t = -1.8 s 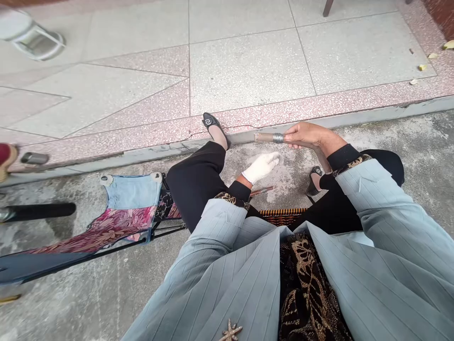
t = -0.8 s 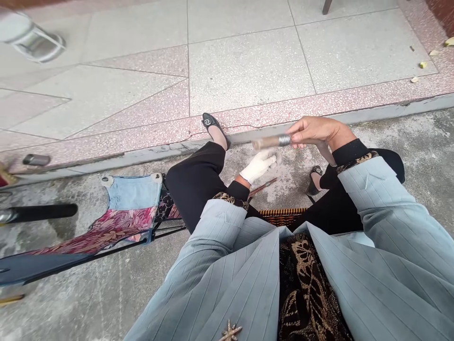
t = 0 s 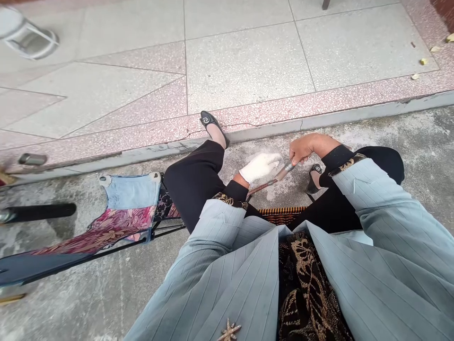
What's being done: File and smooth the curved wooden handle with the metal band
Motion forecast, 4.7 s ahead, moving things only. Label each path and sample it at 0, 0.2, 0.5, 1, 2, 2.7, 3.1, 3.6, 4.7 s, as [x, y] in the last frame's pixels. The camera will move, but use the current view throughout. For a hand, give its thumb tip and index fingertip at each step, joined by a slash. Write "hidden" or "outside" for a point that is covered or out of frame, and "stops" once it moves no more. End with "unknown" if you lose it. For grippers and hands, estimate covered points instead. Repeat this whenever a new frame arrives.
curved wooden handle with metal band: [289, 167] [288, 166] [283, 130] [287, 149] [291, 159] [281, 141] [288, 139] [285, 158] [287, 153]
thin reddish-brown file: [263, 187] [262, 188] [266, 187] [268, 188] [269, 186] [270, 192] [271, 193] hidden [273, 190]
right hand: [294, 169]/[299, 166] [294, 169]/[294, 168] [284, 135]/[284, 138] [291, 153]/[294, 153] [295, 159]/[299, 158] [283, 143]/[282, 145] [292, 141]/[294, 141] [290, 158]/[285, 158] [289, 156]/[286, 157]

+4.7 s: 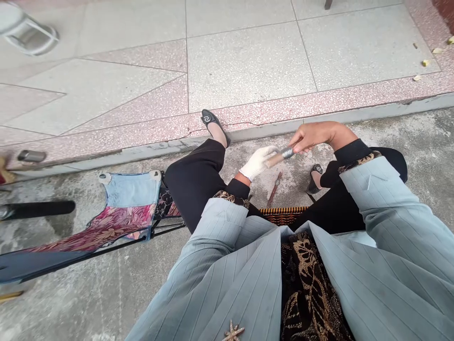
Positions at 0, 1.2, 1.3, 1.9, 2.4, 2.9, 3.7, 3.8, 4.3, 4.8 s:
curved wooden handle with metal band: [289, 152] [288, 138] [286, 135] [291, 164] [285, 128] [284, 144] [282, 135] [282, 136] [291, 161] [287, 125]
thin reddish-brown file: [275, 189] [278, 191] [278, 191] [283, 191] [285, 189] [285, 191] [287, 186] [288, 185] [289, 185] [291, 181]
left hand: [280, 156]/[282, 158] [282, 153]/[280, 158] [287, 157]/[283, 162] [283, 165]/[282, 169] [285, 156]/[283, 161] [282, 163]/[281, 166] [285, 159]/[282, 164] [284, 159]/[281, 165] [284, 161]/[284, 166] [288, 157]/[286, 164]
right hand: [291, 156]/[288, 157] [291, 142]/[285, 144] [288, 137]/[285, 139] [295, 163]/[300, 163] [284, 131]/[285, 134] [288, 147]/[291, 148] [284, 138]/[288, 142] [285, 140]/[287, 143] [295, 161]/[302, 161] [287, 128]/[291, 132]

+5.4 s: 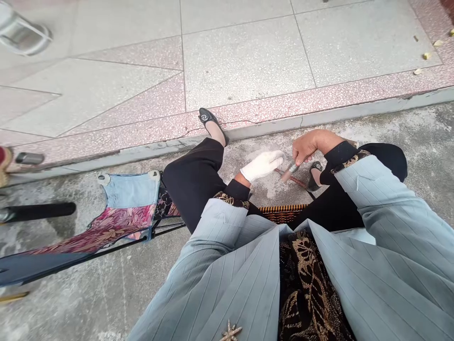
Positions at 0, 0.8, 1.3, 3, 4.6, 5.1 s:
curved wooden handle with metal band: [293, 168] [284, 134] [291, 167] [288, 119] [280, 128] [289, 143]
thin reddish-brown file: [294, 179] [294, 170] [295, 171] hidden [281, 162] [275, 164]
right hand: [296, 170]/[301, 166] [289, 136]/[288, 138] [294, 168]/[301, 165] [286, 126]/[289, 131] [282, 133]/[283, 134] [294, 145]/[298, 144]

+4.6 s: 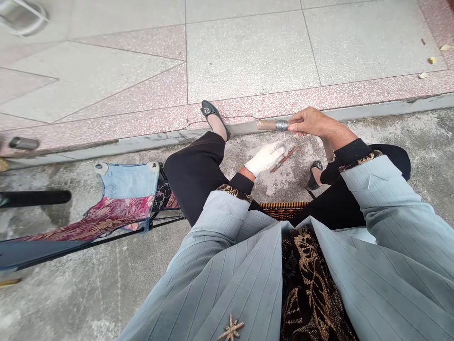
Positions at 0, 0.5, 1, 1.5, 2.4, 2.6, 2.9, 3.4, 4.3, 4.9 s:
curved wooden handle with metal band: [284, 125] [292, 141] [283, 155] [285, 120] [286, 160] [287, 142] [285, 125] [288, 159] [289, 120] [288, 162]
thin reddish-brown file: [284, 159] [278, 161] [277, 150] [276, 155] [276, 157] [275, 157] [275, 157] [268, 165] [268, 151] [264, 165]
left hand: [286, 147]/[283, 155] [282, 151]/[282, 152] [273, 140]/[275, 143] [289, 149]/[289, 158] [279, 146]/[278, 151] unknown
right hand: [286, 130]/[287, 131] [297, 143]/[300, 142] [291, 157]/[290, 159] [287, 125]/[289, 127] [295, 160]/[294, 162] [293, 145]/[290, 146] [286, 130]/[289, 131] [296, 158]/[297, 158] [292, 126]/[294, 126] [296, 160]/[296, 161]

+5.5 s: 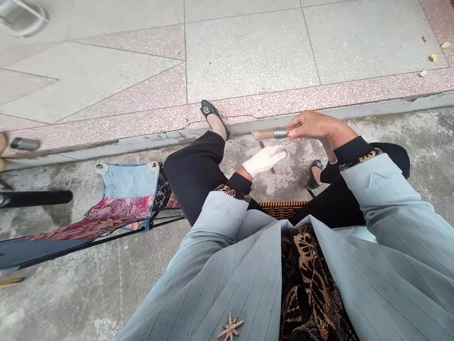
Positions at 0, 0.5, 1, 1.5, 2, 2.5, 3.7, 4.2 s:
curved wooden handle with metal band: [282, 133] [288, 140] [288, 155] [284, 125] [290, 139] [285, 153] [289, 159] [288, 136]
thin reddish-brown file: [267, 158] [266, 157] [270, 164] [273, 171] [271, 165] [268, 170] hidden [285, 170]
left hand: [288, 152]/[284, 160] [286, 154]/[282, 160] [283, 149]/[282, 153] [289, 151]/[285, 159] [279, 147]/[280, 152] [275, 141]/[276, 139] [279, 148]/[282, 149] [287, 144]/[288, 150]
right hand: [288, 136]/[287, 138] [293, 143]/[297, 142] [295, 155]/[294, 156] [285, 130]/[287, 131] [296, 142]/[299, 139] [293, 154]/[292, 156] [296, 157]/[295, 158] [292, 139]/[289, 139]

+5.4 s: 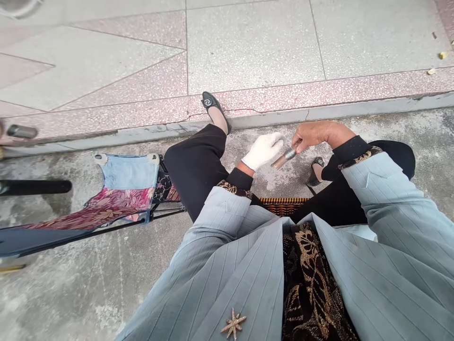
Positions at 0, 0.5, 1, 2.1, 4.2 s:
curved wooden handle with metal band: [291, 153] [287, 126] [297, 144] [287, 126] [287, 133]
thin reddish-brown file: hidden [282, 164] [291, 155] [263, 136] [268, 168]
left hand: [281, 141]/[285, 143] [286, 141]/[286, 145] [287, 153]/[290, 157] [278, 148]/[284, 150] [288, 142]/[287, 148]
right hand: [299, 152]/[297, 153] [292, 132]/[288, 130] [302, 144]/[305, 142] [288, 131]/[287, 135] [292, 136]/[292, 139]

